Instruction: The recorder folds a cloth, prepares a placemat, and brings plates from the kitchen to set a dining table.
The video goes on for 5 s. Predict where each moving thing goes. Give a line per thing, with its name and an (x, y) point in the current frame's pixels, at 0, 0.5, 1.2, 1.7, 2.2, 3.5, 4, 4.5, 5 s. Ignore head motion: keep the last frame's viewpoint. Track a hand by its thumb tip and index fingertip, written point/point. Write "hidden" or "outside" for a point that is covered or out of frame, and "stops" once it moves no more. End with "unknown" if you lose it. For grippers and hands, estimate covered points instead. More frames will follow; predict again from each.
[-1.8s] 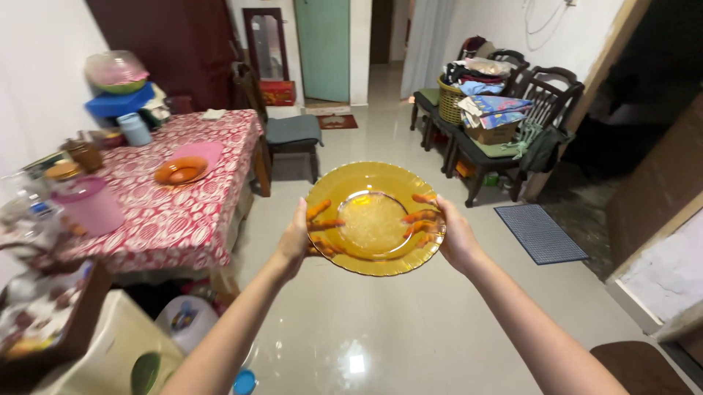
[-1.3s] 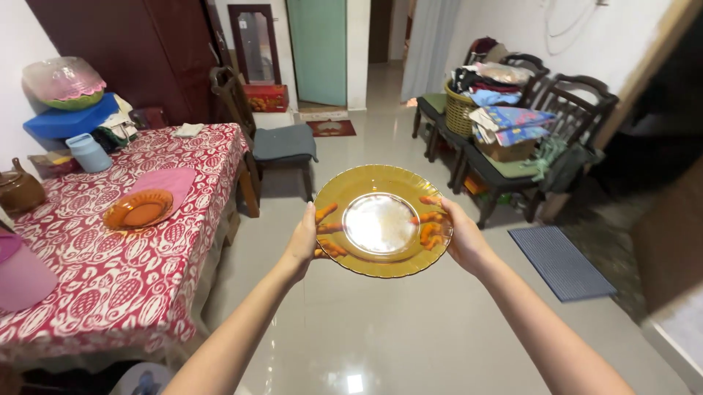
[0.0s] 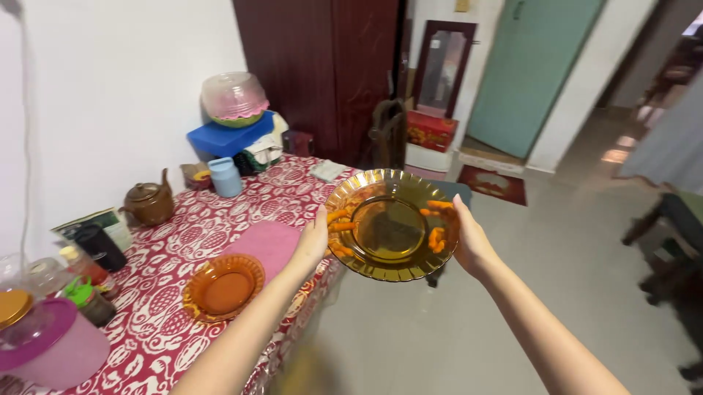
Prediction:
amber glass plate: (391, 225) (315, 179) (269, 205) (270, 224) (270, 226) (267, 230) (268, 229) (286, 213) (286, 213)
left hand: (322, 206)/(349, 214) (257, 183)/(270, 188) (241, 232)/(237, 232) (256, 254)/(248, 257) (260, 257)/(249, 259) (264, 258)/(246, 261) (265, 262)/(247, 260) (261, 270)/(248, 263) (276, 326)/(258, 325)
right hand: (456, 199)/(428, 205) (351, 148)/(337, 159) (286, 183)/(281, 188) (284, 201)/(282, 208) (283, 207)/(279, 214) (282, 217)/(278, 219) (281, 214)/(280, 220) (301, 194)/(294, 200) (324, 174)/(313, 178)

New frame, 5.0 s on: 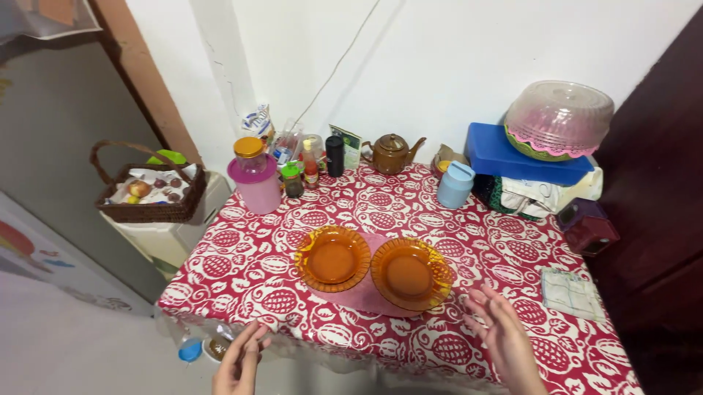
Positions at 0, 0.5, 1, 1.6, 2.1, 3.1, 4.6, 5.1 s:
left hand: (251, 346)/(252, 324) outside/(178, 370) outside outside unknown
right hand: (493, 300)/(479, 286) (477, 300)/(466, 286) (266, 343)/(259, 319) outside outside outside outside outside

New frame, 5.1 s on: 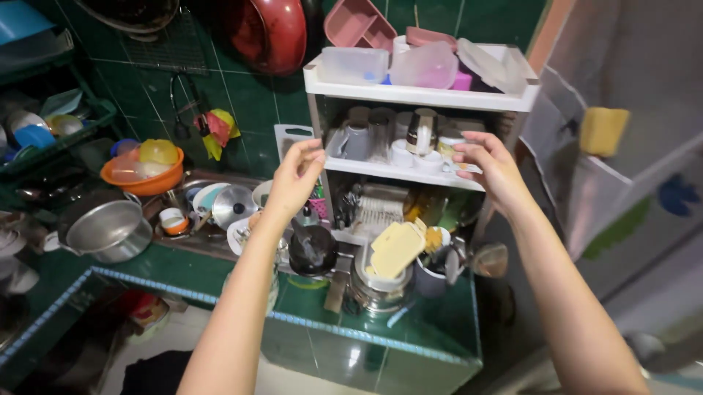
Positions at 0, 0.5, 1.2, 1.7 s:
clear drinking glass: (380, 134) (380, 134) (380, 134) (351, 157)
left hand: (320, 158)/(318, 141) (308, 136)/(307, 126) (300, 159)/(302, 142) (323, 173)/(317, 162)
right hand: (467, 147)/(464, 135) (382, 118)/(382, 112) (326, 127)/(342, 101) (322, 146)/(339, 126)

